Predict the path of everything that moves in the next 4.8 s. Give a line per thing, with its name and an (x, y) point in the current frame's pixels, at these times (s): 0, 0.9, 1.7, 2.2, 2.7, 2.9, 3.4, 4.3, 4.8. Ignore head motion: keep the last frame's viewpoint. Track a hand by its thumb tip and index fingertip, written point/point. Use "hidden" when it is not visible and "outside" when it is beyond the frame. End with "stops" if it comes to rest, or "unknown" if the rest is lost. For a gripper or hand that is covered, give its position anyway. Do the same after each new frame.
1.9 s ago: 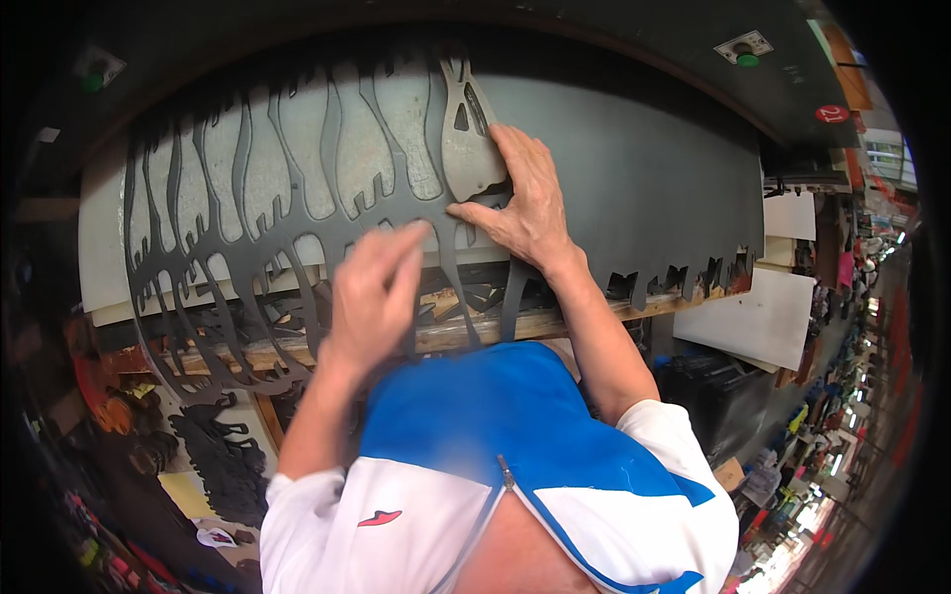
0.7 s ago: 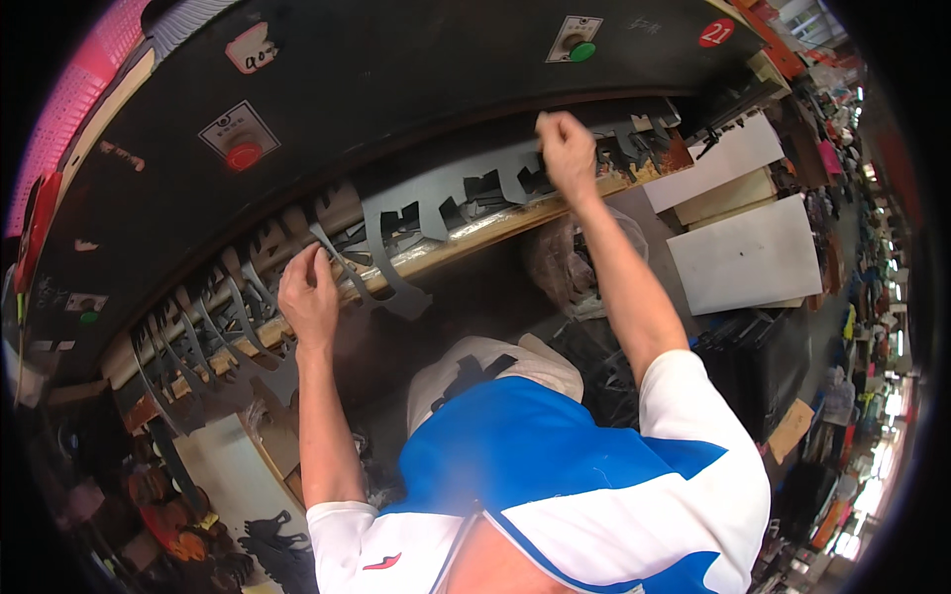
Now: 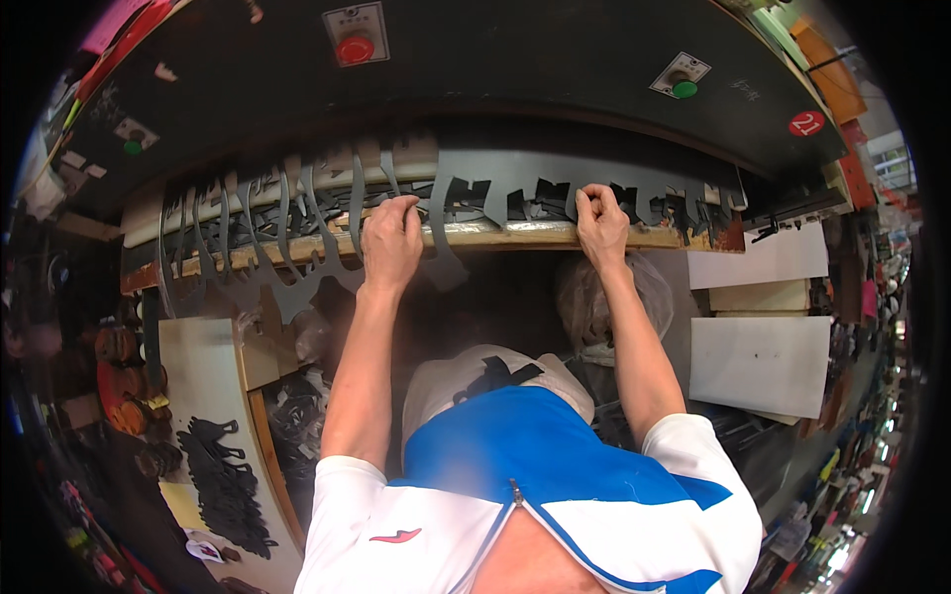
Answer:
metal cutting die: hidden (444, 206) (471, 178) (468, 140) (472, 206) (472, 214) (522, 223) (570, 177) (557, 188)
dark gray sheet with cutouts: (461, 166) (423, 302) (423, 302) (469, 268) (449, 287) stops
sliding tray with white cutting board: (475, 215) (436, 318) stops
dark slotted cut piece: hidden hidden hidden hidden hidden (452, 246) (347, 282) (238, 445) hidden
left hand: (413, 209)/(414, 200) (412, 220)/(419, 187) (464, 237)/(463, 205) (465, 241)/(461, 214) (471, 255)/(461, 224) (420, 252)/(445, 240) (284, 309)/(306, 295) (214, 463)/(210, 460) (174, 376)/(170, 368)
right hand: (580, 195)/(584, 195) (425, 253)/(427, 206) (493, 174)/(483, 157) (481, 104)/(466, 107) (482, 230)/(483, 210) (492, 231)/(486, 207) (534, 279)/(539, 226) (547, 195)/(549, 178) (551, 225)/(576, 188)

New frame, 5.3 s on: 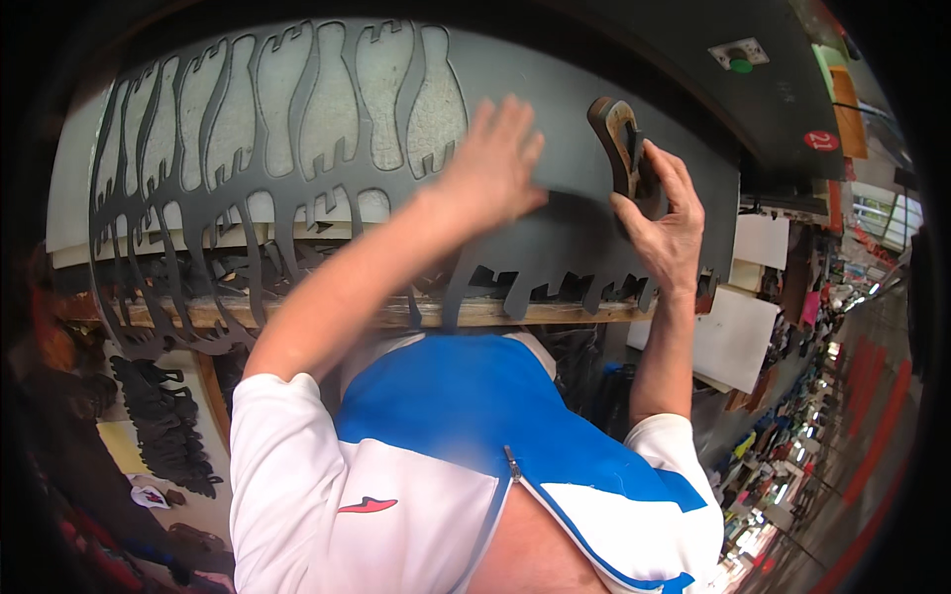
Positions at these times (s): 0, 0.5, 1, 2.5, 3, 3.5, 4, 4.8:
metal cutting die: (620, 148) (527, 180) (476, 155) (491, 134) (488, 135) (485, 119) stops
dark gray sheet with cutouts: (475, 200) (459, 189) (437, 190) (462, 142) stops
sliding tray with white cutting board: (438, 238) (438, 238) (438, 238) (438, 238) (438, 238) (470, 248) (548, 234) (553, 224)
left hand: (532, 182)/(534, 131) (417, 196)/(419, 164) (420, 186)/(411, 159) (442, 77)/(476, 50) (434, 73)/(467, 49) (426, 298)/(432, 288) (411, 250)/(417, 249) (472, 239)/(468, 238)
right hand: (622, 199)/(643, 144) (541, 192)/(510, 176) (552, 288)/(554, 304) (478, 244)/(506, 196) (477, 227)/(502, 189) (477, 249)/(487, 239) (666, 204)/(661, 202) (583, 233)/(584, 234)

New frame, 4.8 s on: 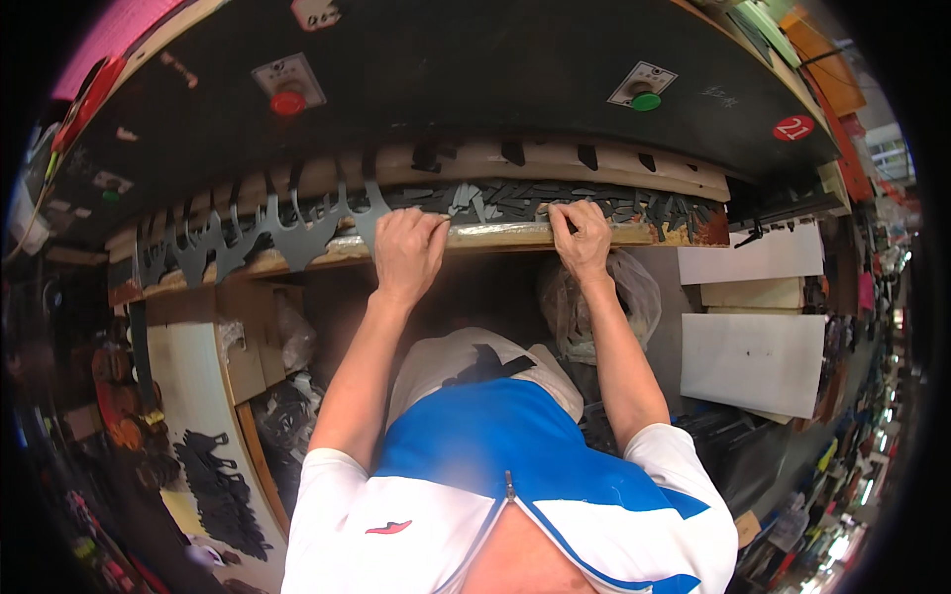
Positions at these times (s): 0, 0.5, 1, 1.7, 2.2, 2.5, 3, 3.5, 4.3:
metal cutting die: (419, 117) (419, 117) (419, 117) (475, 115) (490, 132) (534, 98) (453, 116) (462, 144) (458, 134)
sliding tray with white cutting board: (475, 160) (441, 165) (400, 172) stops
dark slotted cut piece: hidden hidden hidden hidden (439, 97) (327, 152) stops
left hand: (444, 226)/(440, 226) (456, 233)/(454, 236) (396, 130)/(405, 118) (399, 103)/(405, 85) (422, 98)/(445, 110) (292, 107)/(279, 106) (448, 231)/(450, 235) (448, 214)/(435, 152) (409, 196)/(404, 161)
right hand: (555, 207)/(557, 209) (571, 218)/(573, 218) (511, 141)/(522, 133) (457, 131)/(498, 52) (452, 177)/(495, 87) (505, 159)/(596, 36) (476, 145)/(437, 145) (464, 192)/(474, 127) (444, 196)/(472, 124)

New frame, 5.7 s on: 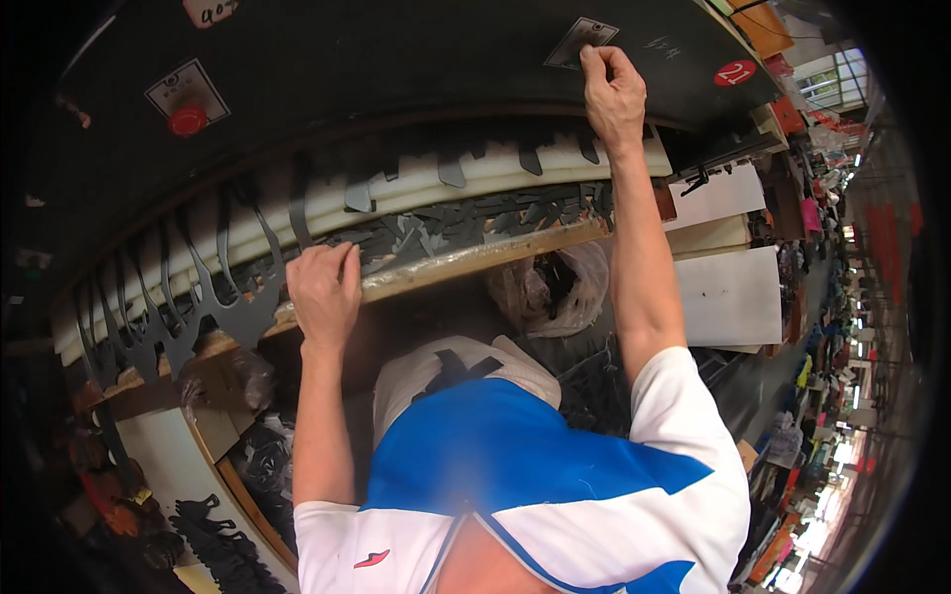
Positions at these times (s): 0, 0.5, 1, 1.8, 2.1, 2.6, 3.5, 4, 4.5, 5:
metal cutting die: hidden hidden hidden (374, 162) (402, 158) (409, 121) (403, 166) (491, 168) (496, 167) (426, 167)
sliding tray with white cutting board: (423, 190) (416, 196) (446, 184) (374, 277) stops
dark slotted cut piece: hidden hidden hidden hidden hidden hidden hidden (221, 248) (215, 225) (215, 225)
left hand: (353, 249)/(346, 244) (403, 250)/(397, 244) (438, 232)/(429, 233) (353, 183)/(357, 152) (362, 197)/(364, 166) (402, 199)/(393, 165) (416, 205)/(399, 180) (153, 231)/(157, 224) (339, 112)/(328, 95) (378, 252)/(365, 217)
right hand: (585, 55)/(584, 64) (486, 212)/(491, 214) (522, 197)/(523, 198) (372, 212)/(367, 160) (405, 145)/(405, 117) (447, 108)/(431, 96) (438, 190)/(432, 159) (526, 218)/(515, 152) (512, 190)/(512, 157) (476, 165)/(425, 130)

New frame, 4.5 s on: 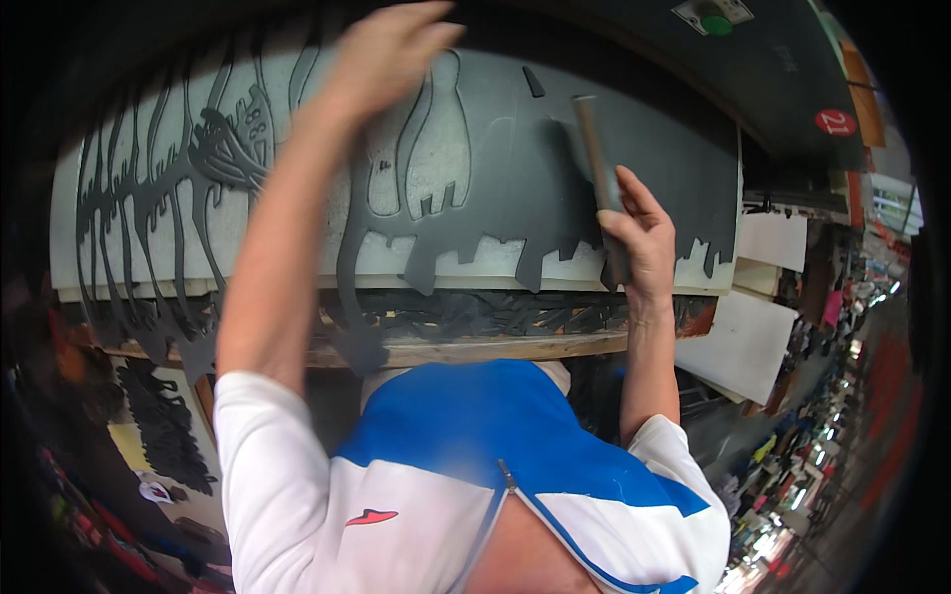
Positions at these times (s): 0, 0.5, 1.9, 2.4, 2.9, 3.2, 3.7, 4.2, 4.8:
metal cutting die: (602, 186) (535, 165) (496, 129) (467, 134) hidden hidden hidden (496, 112) (533, 122)
sliding tray with white cutting board: (468, 278) (468, 278) (461, 254) (468, 228) (493, 155) (513, 171) (518, 111) (477, 268) (477, 268)
left hand: (445, 36)/(437, 10) (435, 233)/(434, 184) (433, 313)/(437, 298) (421, 252)/(422, 245) (423, 176)/(420, 167) (486, 209)/(480, 208) (502, 159)/(492, 164) (478, 240)/(480, 228) (438, 77)/(465, 51)
right hand: (605, 215)/(616, 172) (584, 175)/(549, 114) (486, 201)/(515, 146) (480, 162)/(504, 112) (610, 158)/(607, 161) (545, 201)/(548, 198) (571, 164)/(568, 161) (577, 216)/(583, 214) (512, 96)/(565, 29)

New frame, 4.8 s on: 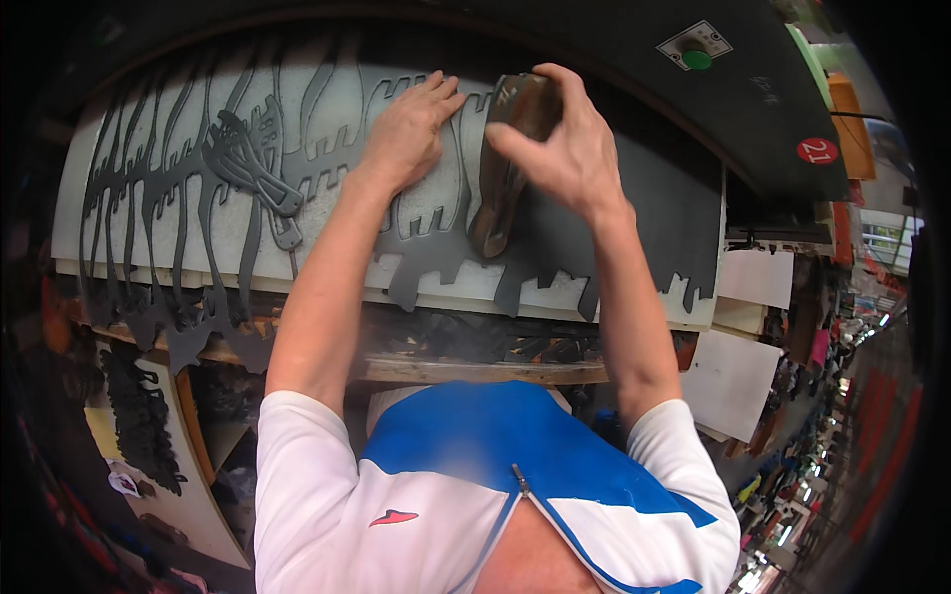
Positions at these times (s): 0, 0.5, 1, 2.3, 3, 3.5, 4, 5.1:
metal cutting die: (510, 160) (595, 233) (605, 248) (519, 177) (507, 139) hidden hidden (533, 151)
sliding tray with white cutting board: (453, 294) (453, 294) (453, 294) (453, 294) (456, 241) (496, 138) (514, 153) (495, 261)
dark slotted cut piece: hidden (550, 235) (255, 162) (276, 140) stops
left hand: (429, 118)/(455, 95) (550, 195)/(572, 187) (213, 111)/(191, 105) (471, 277)/(473, 227) (437, 292)/(433, 291) (447, 183)/(440, 185) (502, 210)/(498, 204) (491, 205)/(500, 183)
right hand: (493, 137)/(544, 74) (530, 261)/(628, 199) (563, 274)/(651, 176) (505, 249)/(543, 181) (479, 194)/(543, 128) (650, 94)/(653, 92) (554, 203)/(560, 205) (519, 214)/(535, 173)

